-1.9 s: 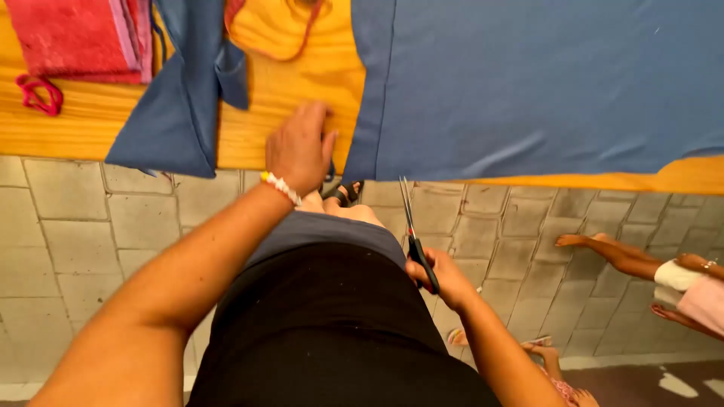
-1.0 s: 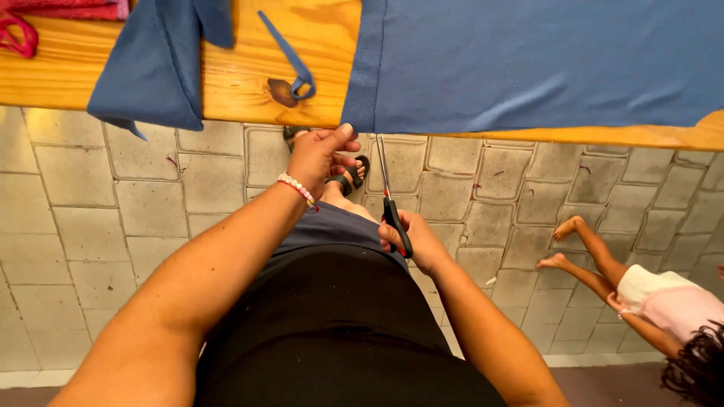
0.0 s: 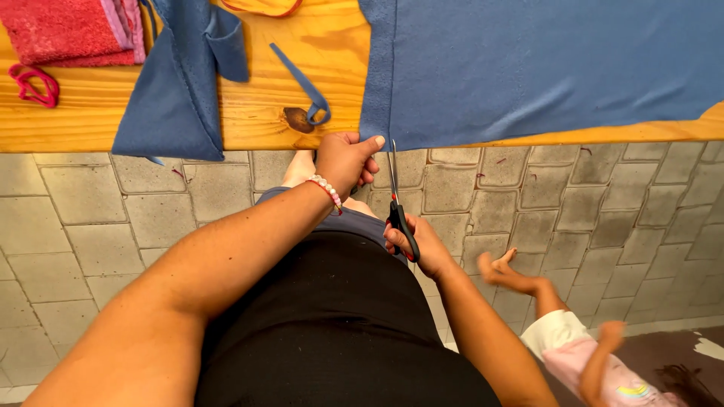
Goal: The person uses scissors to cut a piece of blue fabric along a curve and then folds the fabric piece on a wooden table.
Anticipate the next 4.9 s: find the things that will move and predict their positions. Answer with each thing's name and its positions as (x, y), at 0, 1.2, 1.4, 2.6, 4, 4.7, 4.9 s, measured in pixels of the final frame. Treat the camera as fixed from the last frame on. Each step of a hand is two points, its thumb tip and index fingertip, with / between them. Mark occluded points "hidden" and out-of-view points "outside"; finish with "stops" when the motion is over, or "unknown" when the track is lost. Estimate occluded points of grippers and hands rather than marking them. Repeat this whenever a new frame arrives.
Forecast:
black and red scissors: (395, 202) (393, 174) (391, 174) (397, 153) (400, 124) (401, 100) (400, 102)
large blue fabric piece: (541, 63) (537, 57) (538, 54) (551, 32) outside outside outside
right hand: (380, 227)/(386, 232) (375, 196)/(382, 205) (372, 197)/(380, 209) (381, 173)/(383, 193) (388, 140)/(390, 170) (390, 114)/(392, 151) (389, 117)/(393, 151)

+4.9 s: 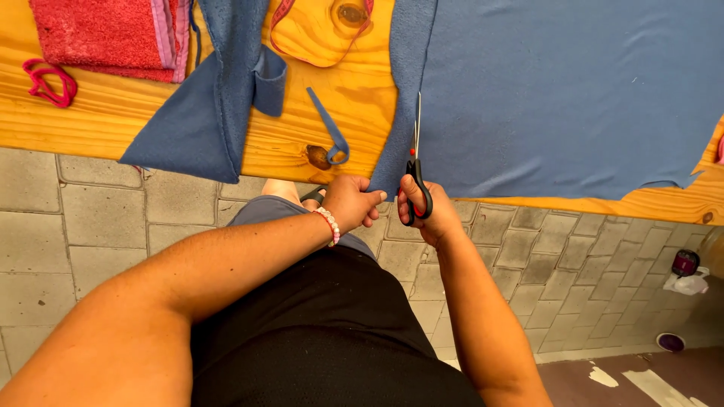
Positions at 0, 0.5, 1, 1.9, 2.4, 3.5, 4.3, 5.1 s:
black and red scissors: (414, 158) (418, 148) (421, 134) (428, 109) (432, 91) (437, 91) (437, 67) (447, 32)
large blue fabric piece: (560, 93) (562, 88) (562, 85) (563, 75) (567, 70) (578, 45) (589, 7) (589, 7)
long wavy blue fabric offcut: hidden hidden hidden hidden hidden (412, 62) (417, 37) (417, 37)
left hand: (382, 195)/(377, 200) (381, 197)/(377, 202) (381, 199)/(378, 204) (382, 199)/(377, 203) (382, 200)/(377, 202) (393, 136)/(400, 103) (374, 198)/(413, 134) (384, 199)/(414, 138)
right hand: (404, 170)/(400, 198) (407, 159)/(402, 189) (412, 143)/(403, 174) (417, 117)/(410, 152) (422, 99)/(412, 137) (435, 99)/(415, 136) (427, 81)/(421, 116) (440, 41)/(427, 86)

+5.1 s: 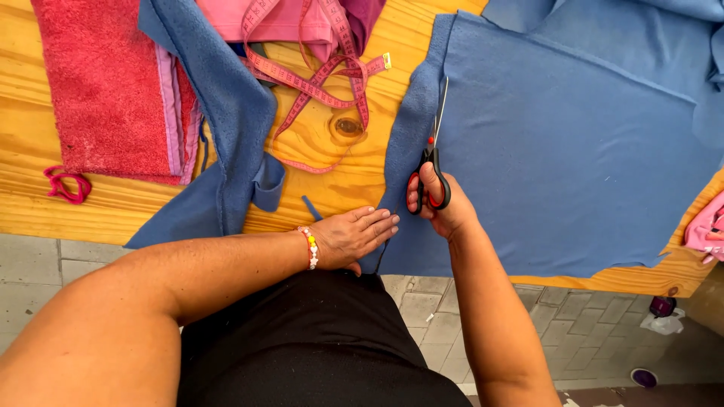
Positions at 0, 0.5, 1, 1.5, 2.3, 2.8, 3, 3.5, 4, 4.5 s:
black and red scissors: (432, 147) (437, 136) (445, 125) (443, 121) (449, 96) (452, 83) (455, 74) (457, 61) (481, 114) (530, 296)
long wavy blue fabric offcut: (404, 147) (404, 147) (404, 147) (404, 147) (404, 147) (404, 147) (404, 147) (404, 147) (387, 142) (330, 105)
left hand: (365, 279)/(397, 228) (372, 278)/(397, 228) (377, 264)/(416, 211) (373, 262)/(414, 211) (379, 262)/(415, 211) (381, 263)/(416, 211) (381, 263)/(416, 211) (377, 257)/(416, 211) (372, 223)/(385, 205) (374, 162)/(371, 149)
right hand: (425, 158)/(411, 187) (431, 147)/(418, 179) (445, 138)/(421, 169) (438, 133)/(424, 165) (448, 108)/(434, 143) (455, 92)/(435, 130) (458, 82)/(438, 122) (460, 67)/(439, 109) (480, 129)/(450, 155) (511, 298)/(495, 296)

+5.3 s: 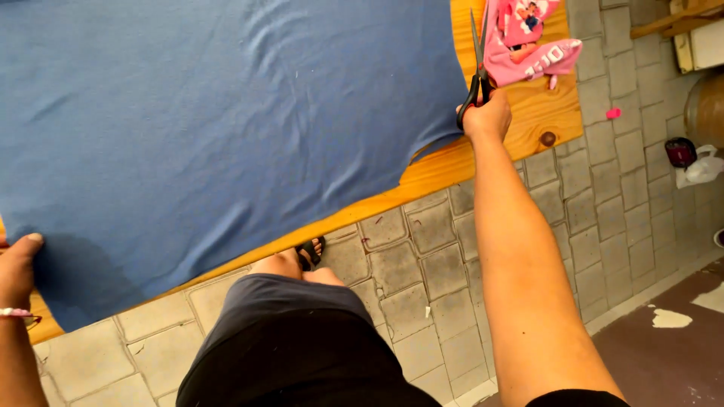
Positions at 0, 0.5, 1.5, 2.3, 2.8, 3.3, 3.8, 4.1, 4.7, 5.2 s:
black and red scissors: (480, 72) (471, 72) (480, 121) (485, 98) (471, 87) (467, 78) (466, 71) (464, 68) (463, 61) (463, 52)
large blue fabric piece: (232, 124) (232, 106) (236, 129) (333, 47) stops
left hand: (39, 228)/(35, 217) (45, 245)/(43, 273) (28, 285)/(24, 310) (453, 92)/(444, 29) (461, 86)/(446, 30) stops
right hand: (462, 109)/(478, 104) (464, 100)/(470, 103) (469, 155)/(478, 150) (485, 120)/(495, 126) (469, 105)/(478, 117) (461, 97)/(474, 110) (458, 90)/(472, 107) (456, 88)/(472, 106) (454, 79)/(471, 98) (454, 72)/(473, 90)

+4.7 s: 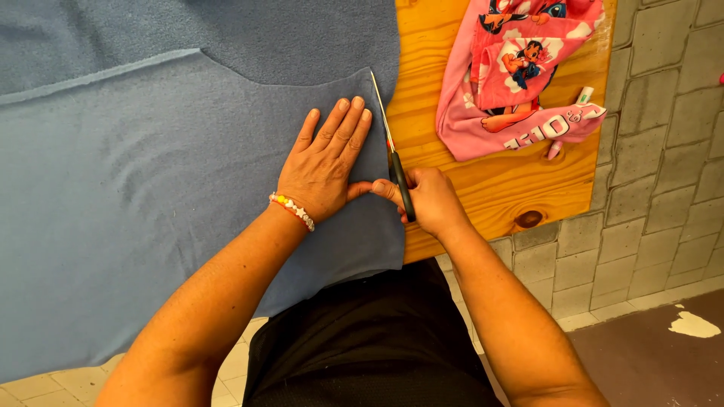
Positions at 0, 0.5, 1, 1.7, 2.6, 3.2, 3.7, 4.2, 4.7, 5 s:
black and red scissors: (393, 150) (392, 141) (391, 135) (387, 120) (408, 118) (432, 75) (431, 58) (424, 63) (426, 62) (418, 63)
right hand: (371, 184)/(397, 203) (370, 176)/(398, 196) (369, 170)/(399, 190) (367, 158)/(396, 174) (396, 167)/(418, 166) (472, 120)/(500, 83) (470, 97)/(495, 53) (460, 99)/(488, 51) (460, 97)/(485, 47) (452, 87)/(477, 43)

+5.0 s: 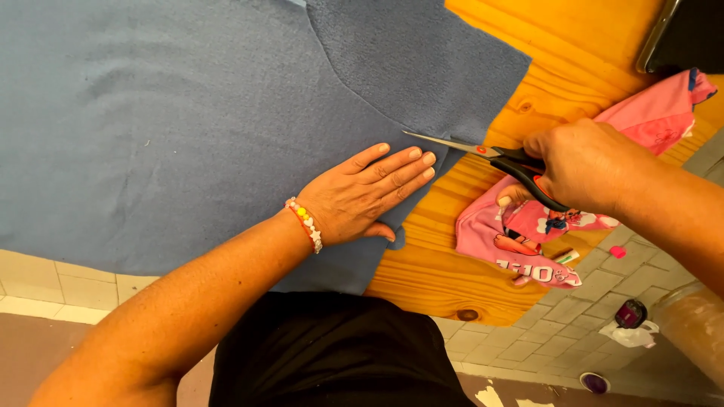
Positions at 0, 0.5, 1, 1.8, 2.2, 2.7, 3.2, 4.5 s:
black and red scissors: (489, 153) (478, 153) (479, 158) (468, 158) (462, 155) (452, 152) (439, 147) (407, 142)
left hand: (389, 240)/(431, 173) (391, 242)/(430, 178) (389, 241)/(431, 175) (389, 242)/(432, 177) (389, 242)/(432, 177) (387, 242)/(432, 178) (387, 242)/(432, 179) (299, 212)/(333, 145)
right hand: (504, 198)/(546, 176) (488, 206)/(536, 177) (485, 208)/(535, 186) (465, 210)/(522, 193) (461, 204)/(517, 192) (449, 202)/(501, 188) (435, 201)/(490, 187) (398, 201)/(447, 187)

